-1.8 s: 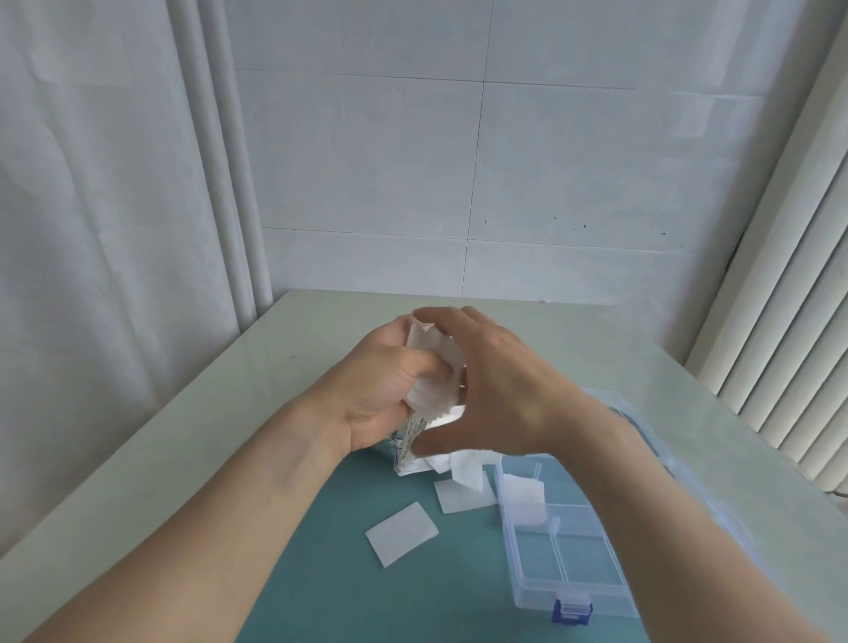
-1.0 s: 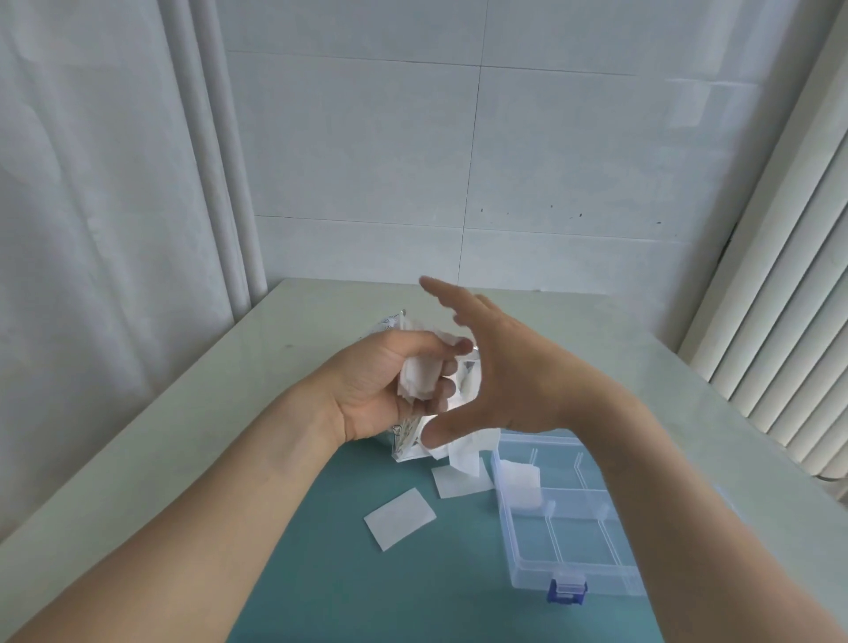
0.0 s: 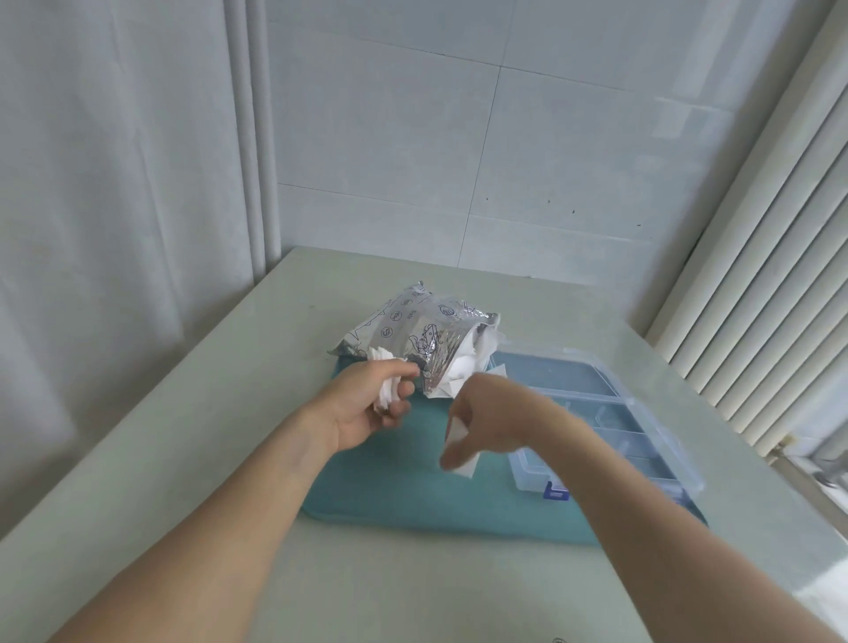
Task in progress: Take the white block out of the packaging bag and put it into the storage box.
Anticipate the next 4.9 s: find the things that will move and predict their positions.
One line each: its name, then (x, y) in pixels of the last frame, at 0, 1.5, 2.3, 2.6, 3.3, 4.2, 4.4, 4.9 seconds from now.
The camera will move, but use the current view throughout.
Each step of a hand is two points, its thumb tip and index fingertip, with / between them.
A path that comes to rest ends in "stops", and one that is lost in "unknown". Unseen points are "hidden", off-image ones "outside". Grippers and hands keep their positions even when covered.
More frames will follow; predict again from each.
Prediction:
stack of white pads: (386, 378) (468, 356) (482, 392) (485, 402) (487, 412) (478, 405) (475, 396) (468, 389)
left hand: (418, 373)/(411, 374) (504, 336)/(499, 360) (511, 359)/(524, 376) (511, 382)/(527, 397) (530, 428)/(524, 413) (509, 400)/(518, 411) (505, 403)/(510, 406) (484, 388)/(489, 398)
right hand: (442, 465)/(463, 449) (504, 359)/(520, 358) (520, 389)/(518, 405) (495, 402)/(506, 406) (525, 368)/(515, 358) (507, 418)/(524, 375) (522, 405)/(533, 387) (570, 389)/(570, 385)

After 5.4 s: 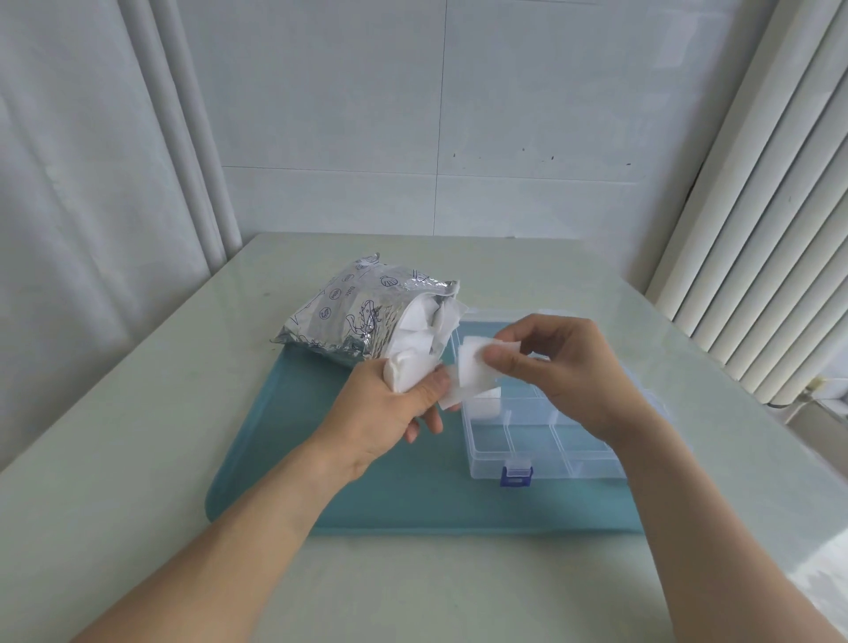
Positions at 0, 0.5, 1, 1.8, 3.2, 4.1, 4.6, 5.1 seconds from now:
stack of white pads: (411, 375) (408, 367) (412, 367) (427, 386) (510, 335) (490, 394) (485, 405) (484, 406)
left hand: (445, 374)/(447, 387) (438, 359)/(453, 360) (445, 376)/(446, 371) (466, 405)/(458, 412) (462, 393)/(491, 394) (462, 409)/(462, 357) (460, 411)/(479, 376) (456, 412)/(480, 376)
right hand: (486, 350)/(494, 355) (471, 340)/(484, 355) (486, 328)/(503, 336) (466, 393)/(481, 384) (497, 356)/(513, 327) (479, 388)/(529, 374) (476, 397)/(468, 382) (472, 408)/(474, 384)

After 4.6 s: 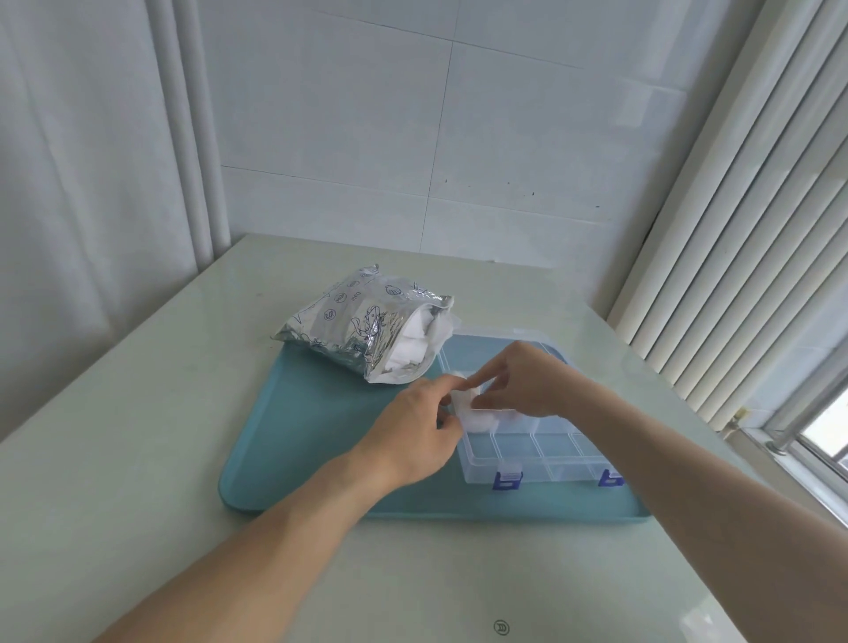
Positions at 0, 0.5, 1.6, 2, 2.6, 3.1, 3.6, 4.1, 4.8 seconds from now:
silver foil packaging bag: (368, 326) (368, 326) (365, 327) (370, 329) (370, 334) (359, 329) (349, 323) (373, 302) (373, 302)
stack of white pads: hidden hidden hidden hidden hidden (414, 323) (449, 314) (464, 257) (438, 278)
left hand: (456, 411)/(474, 381) (453, 412)/(475, 381) (377, 284)/(372, 297) (381, 280)/(384, 288) (392, 282)/(384, 289) (409, 323)/(395, 283) (412, 324)/(396, 276) (445, 220)/(451, 254) (453, 254)/(461, 291)
right hand: (469, 400)/(461, 387) (466, 410)/(466, 389) (425, 313)/(425, 311) (401, 331)/(419, 299) (422, 313)/(420, 330) (429, 325)/(418, 319) (451, 305)/(458, 320) (472, 261)/(475, 274) (444, 274)/(461, 268)

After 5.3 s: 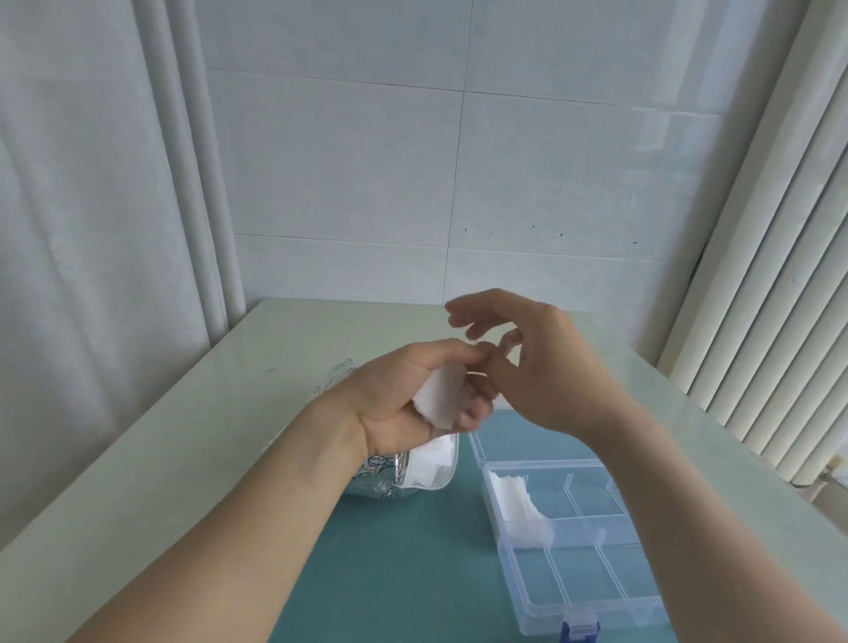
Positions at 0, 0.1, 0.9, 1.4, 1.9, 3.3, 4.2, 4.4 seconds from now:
silver foil packaging bag: (374, 444) (374, 444) (374, 444) (374, 444) (374, 444) (374, 444) (368, 462) (371, 454)
stack of white pads: (441, 395) (442, 382) (457, 367) (474, 375) (469, 388) (518, 490) (506, 507) (500, 492)
left hand: (494, 362)/(501, 368) (481, 346)/(483, 350) (504, 367)/(513, 367) (515, 371)/(530, 383) (509, 384)/(517, 377) (491, 449)/(485, 465) (451, 357)/(422, 376) (441, 380)/(416, 343)
right hand: (484, 353)/(447, 316) (465, 363)/(445, 298) (462, 430)/(431, 304) (461, 423)/(435, 347) (457, 424)/(415, 337) (531, 480)/(518, 469) (496, 517)/(486, 496) (477, 449)/(471, 427)

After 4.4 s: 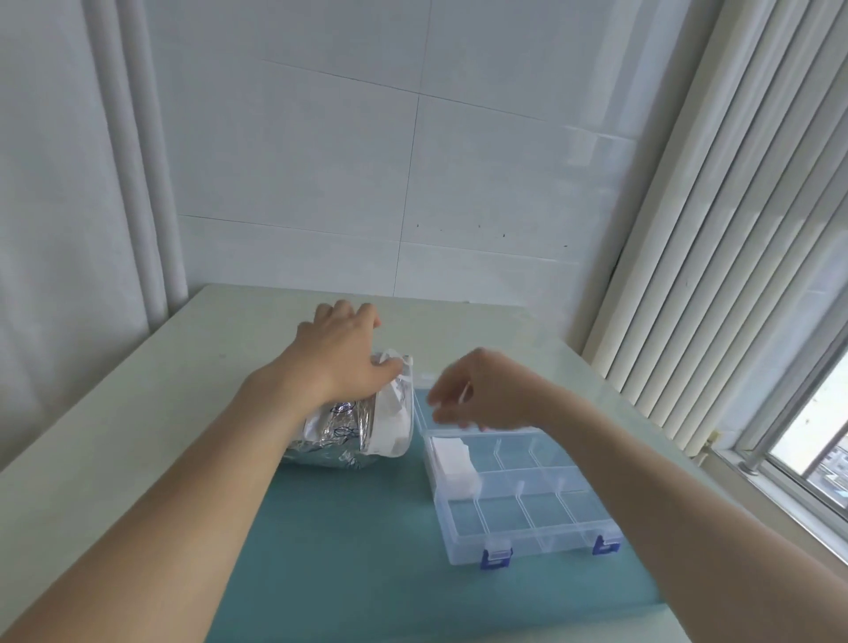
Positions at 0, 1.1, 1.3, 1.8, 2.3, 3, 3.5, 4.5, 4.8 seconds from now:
silver foil packaging bag: (344, 418) (327, 414) (327, 411) (315, 407) stops
stack of white pads: hidden (378, 378) (401, 374) (494, 357) (511, 388) (463, 426) (431, 424) (451, 444) (430, 441)
left hand: (402, 357)/(378, 325) (349, 339)/(345, 363) (356, 337)/(351, 358) (488, 341)/(460, 315) (474, 368)/(480, 389) (446, 417)/(446, 442) (393, 418)/(411, 436) (442, 436)/(457, 443) (423, 435)/(426, 447)
right hand: (434, 418)/(427, 400) (376, 378)/(403, 390) (408, 364)/(413, 377) (484, 363)/(473, 363) (512, 386)/(502, 382) (452, 433)/(471, 439) (505, 423)/(496, 423) (454, 440)/(467, 453) (491, 406)/(475, 415)

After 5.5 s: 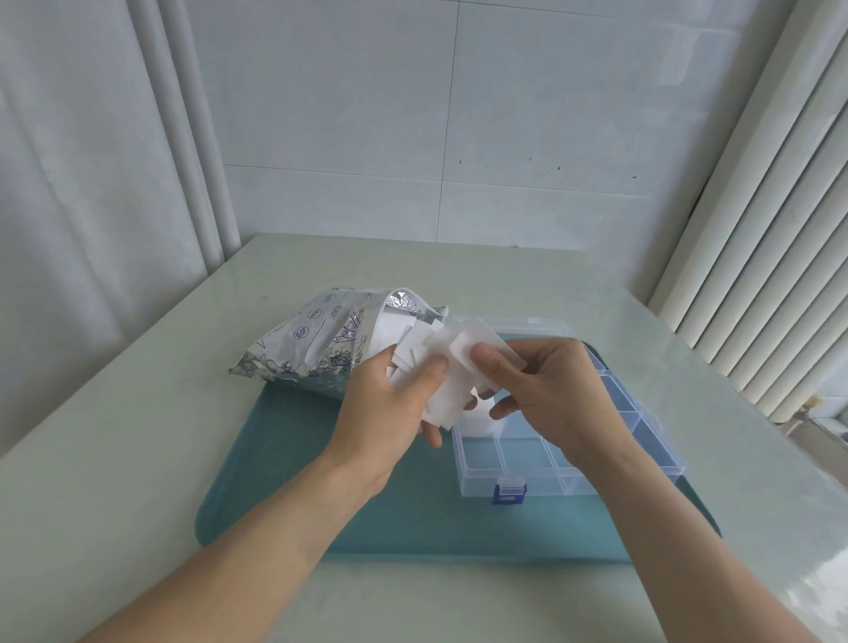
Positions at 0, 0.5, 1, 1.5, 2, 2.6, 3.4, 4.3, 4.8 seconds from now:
stack of white pads: (444, 369) (441, 368) (427, 365) (438, 371) (437, 364) (449, 365) (431, 363) (458, 380) (451, 369)
left hand: (443, 356)/(450, 363) (420, 347)/(453, 367) (420, 367)/(437, 364) (438, 371)/(460, 366) (439, 363)/(450, 354) (452, 361)/(470, 359) (419, 356)/(442, 364) (458, 380)/(471, 385) (449, 370)/(452, 381)
right hand: (476, 352)/(472, 375) (469, 359)/(470, 369) (492, 334)/(499, 343) (445, 362)/(458, 362) (501, 315)/(487, 346) (458, 344)/(482, 382) (486, 354)/(499, 359) (476, 355)/(479, 350) (526, 319)/(522, 326)

